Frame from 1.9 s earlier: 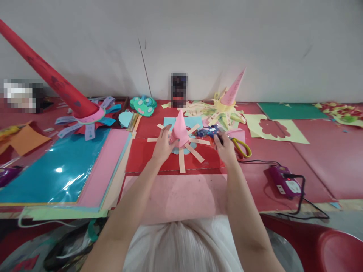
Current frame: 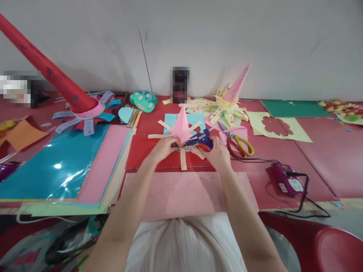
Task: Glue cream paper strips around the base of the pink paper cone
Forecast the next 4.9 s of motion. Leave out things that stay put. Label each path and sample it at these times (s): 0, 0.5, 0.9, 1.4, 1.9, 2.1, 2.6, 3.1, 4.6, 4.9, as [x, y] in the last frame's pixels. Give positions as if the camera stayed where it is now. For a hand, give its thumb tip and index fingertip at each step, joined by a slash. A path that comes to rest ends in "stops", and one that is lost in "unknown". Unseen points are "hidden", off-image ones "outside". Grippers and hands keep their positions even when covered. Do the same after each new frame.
blue hot glue gun: [202, 139] [201, 137] [200, 138] [202, 138] [210, 136] [211, 135] [208, 137] [204, 137] [214, 133] [215, 133]
right hand: [198, 145]/[206, 139] [205, 145]/[205, 139] [207, 145]/[206, 139] [204, 143]/[207, 139] [209, 140]/[216, 140] [211, 138]/[217, 139] [208, 140]/[214, 141] [204, 141]/[210, 141] [214, 138]/[218, 139] [213, 137]/[218, 138]

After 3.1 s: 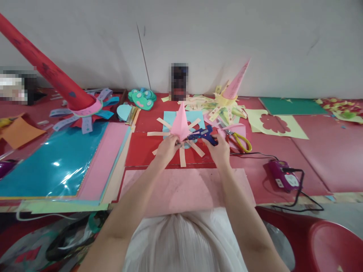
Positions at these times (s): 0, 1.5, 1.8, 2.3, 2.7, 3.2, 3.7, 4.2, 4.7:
blue hot glue gun: [203, 134] [213, 130] [213, 130] [209, 132] stops
left hand: [180, 145]/[179, 145] [180, 144]/[182, 145] [180, 145]/[183, 145] [181, 144]/[182, 144] [180, 145]/[184, 143] [180, 149]/[181, 142] [183, 152]/[183, 144] stops
right hand: [203, 138]/[209, 138] [213, 135]/[217, 136] [212, 135]/[217, 135] [209, 135]/[213, 137] stops

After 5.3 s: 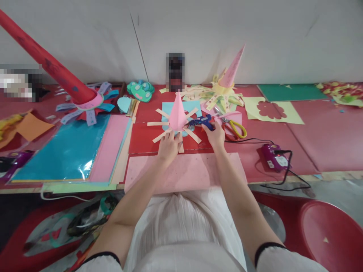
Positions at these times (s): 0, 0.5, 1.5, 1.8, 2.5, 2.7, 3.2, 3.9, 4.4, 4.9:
pink paper cone with cream strips: [178, 114] [177, 115] [178, 116] [178, 116] [170, 106] [159, 93] [178, 115] [176, 112] [176, 115] [176, 116]
blue hot glue gun: [202, 122] [203, 121] [203, 122] [204, 122] [213, 114] [215, 113] [223, 113] [214, 112] [200, 121] [197, 122]
left hand: [180, 142]/[179, 135] [179, 141]/[180, 137] [165, 134]/[168, 132] [164, 133]/[168, 127] [175, 116]/[166, 101] [165, 99]/[153, 86] [179, 125]/[177, 102] [176, 125]/[172, 103] [170, 130]/[170, 129] [167, 130]/[168, 128]
right hand: [203, 125]/[208, 125] [203, 125]/[207, 126] [203, 125]/[208, 125] [204, 124]/[209, 124] [212, 118]/[214, 120] [215, 117]/[216, 120] [223, 116]/[222, 118] [217, 118]/[217, 118] [200, 125]/[206, 122] [199, 125]/[204, 125]

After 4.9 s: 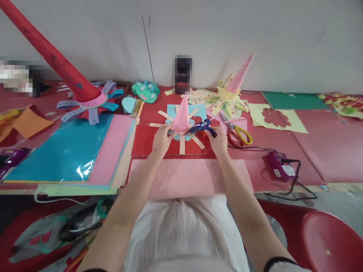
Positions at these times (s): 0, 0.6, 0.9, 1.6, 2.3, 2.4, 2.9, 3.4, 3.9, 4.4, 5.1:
blue hot glue gun: [203, 126] [207, 126] [206, 127] [204, 127] [206, 125] [205, 125] [205, 125] [202, 127] [202, 127] [203, 126] [223, 119]
left hand: [172, 133]/[173, 131] [182, 138]/[182, 135] [183, 139]/[182, 134] [183, 139]/[183, 136] [183, 139]/[182, 135] [183, 139]/[182, 136] [183, 140]/[184, 139] [182, 140]/[182, 141] [181, 140]/[182, 141] [182, 140]/[181, 141] [183, 140]/[183, 137]
right hand: [206, 129]/[209, 129] [209, 128]/[214, 129] [203, 135]/[211, 129] [202, 136]/[210, 129] [204, 135]/[210, 128] [203, 135]/[210, 128] [204, 135]/[210, 128] [205, 133]/[207, 129] [206, 133]/[207, 128] [207, 132]/[207, 127] [218, 127]/[228, 123]

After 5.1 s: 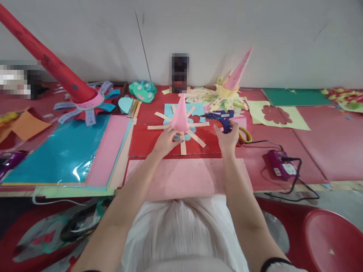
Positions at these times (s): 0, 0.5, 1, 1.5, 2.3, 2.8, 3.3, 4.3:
blue hot glue gun: [221, 117] [222, 117] [222, 117] [221, 120] [219, 124] stops
left hand: [181, 139]/[180, 137] [183, 143]/[182, 135] [178, 134]/[178, 132] [172, 134]/[174, 132] [179, 137]/[179, 135] [179, 137]/[180, 134] [183, 150]/[181, 135] [183, 151]/[181, 135]
right hand: [216, 126]/[226, 122] [216, 126]/[225, 122] [216, 125]/[226, 122] [217, 127]/[226, 124] [185, 138]/[183, 134] stops

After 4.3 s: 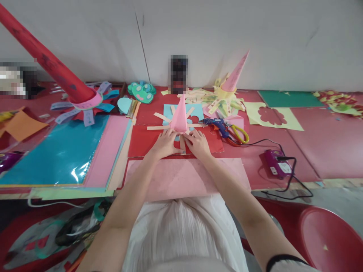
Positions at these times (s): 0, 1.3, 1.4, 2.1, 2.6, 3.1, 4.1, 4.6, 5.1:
pink paper cone with cream strips: [180, 119] [180, 118] [179, 118] [180, 118] [179, 119] [180, 119] [180, 118] [180, 115] [178, 111]
left hand: [183, 151]/[180, 135] [180, 144]/[179, 135] [180, 145]/[179, 136] [180, 145]/[179, 136] [180, 145]/[180, 135] [180, 146]/[180, 136] [174, 132]/[177, 130] [187, 122]/[175, 103] [182, 119]/[173, 99]
right hand: [186, 138]/[182, 135] [185, 138]/[183, 136] [185, 138]/[183, 136] [186, 138]/[184, 134] [186, 138]/[183, 135] [186, 139]/[182, 135] [186, 138]/[184, 135] [226, 125]/[227, 122] [225, 124]/[225, 126]

